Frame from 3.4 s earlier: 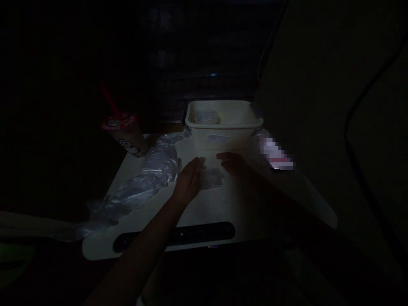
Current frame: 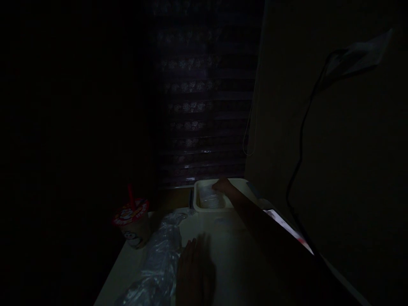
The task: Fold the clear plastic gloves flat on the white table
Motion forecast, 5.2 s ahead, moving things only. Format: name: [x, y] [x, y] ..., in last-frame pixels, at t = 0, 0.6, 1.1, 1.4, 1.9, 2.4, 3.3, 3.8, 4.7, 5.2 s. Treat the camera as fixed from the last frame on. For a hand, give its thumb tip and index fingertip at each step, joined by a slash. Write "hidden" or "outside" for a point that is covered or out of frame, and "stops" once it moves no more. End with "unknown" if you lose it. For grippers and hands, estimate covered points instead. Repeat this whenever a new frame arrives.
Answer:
clear plastic glove: hidden hidden hidden hidden hidden [169, 250] [177, 254] [221, 263] [226, 272] [233, 297]
left hand: [205, 266]/[204, 242] [203, 270]/[203, 244] [203, 274]/[204, 246] [204, 274]/[205, 248] [205, 274]/[206, 249] [177, 267]/[180, 250] [176, 251]/[176, 254] [207, 267]/[195, 250] [203, 274]/[199, 259] [224, 284]/[213, 254]

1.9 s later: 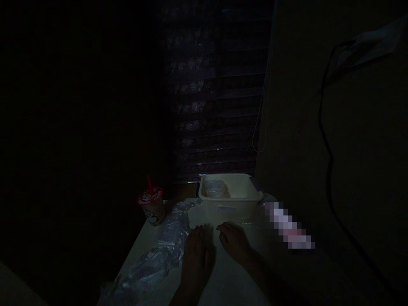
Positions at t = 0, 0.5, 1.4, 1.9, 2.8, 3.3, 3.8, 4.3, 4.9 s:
clear plastic glove: hidden [178, 227] [184, 228] [217, 236] [222, 245] [225, 262] [226, 271] [224, 268] [223, 279]
left hand: [207, 248]/[208, 229] [184, 240]/[187, 229] [183, 225]/[183, 228] [204, 236]/[197, 226] [202, 243]/[201, 234] [219, 251]/[211, 231] [212, 250]/[216, 251] [214, 244]/[215, 246] [217, 247]/[216, 252]
right hand: [222, 234]/[214, 232] [222, 235]/[215, 235] [219, 229]/[214, 223] [230, 232]/[232, 237] [243, 235]/[241, 241] [229, 247]/[227, 250] [227, 274]/[222, 240] [226, 269]/[223, 242] [231, 252]/[227, 250]

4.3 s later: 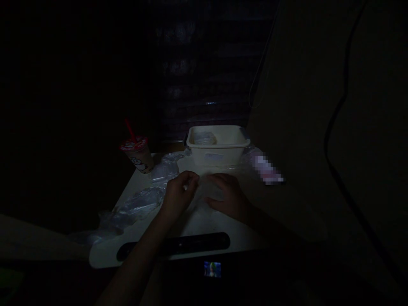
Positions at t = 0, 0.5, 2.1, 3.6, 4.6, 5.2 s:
clear plastic glove: [205, 196] [204, 203] [226, 190] [211, 197] [209, 194] [210, 192]
left hand: [197, 180]/[198, 181] [199, 179]/[198, 183] [215, 208]/[221, 205] [224, 230]/[223, 208] [227, 235]/[218, 210] [227, 235]/[218, 210]
right hand: [207, 197]/[206, 179] [213, 186]/[209, 185] [240, 163]/[241, 166] [219, 193]/[219, 194] [209, 201]/[204, 187] [212, 190]/[209, 177]

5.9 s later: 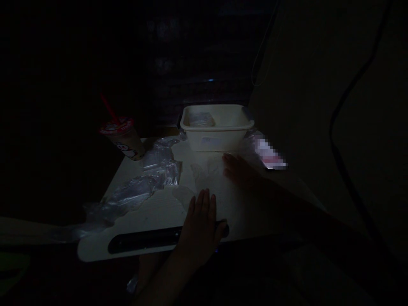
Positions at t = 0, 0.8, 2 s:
left hand: [225, 224]/[215, 198] [225, 224]/[217, 198] [196, 202]/[190, 190]
right hand: [224, 175]/[221, 162] [233, 177]/[231, 163] [220, 207]/[220, 187]

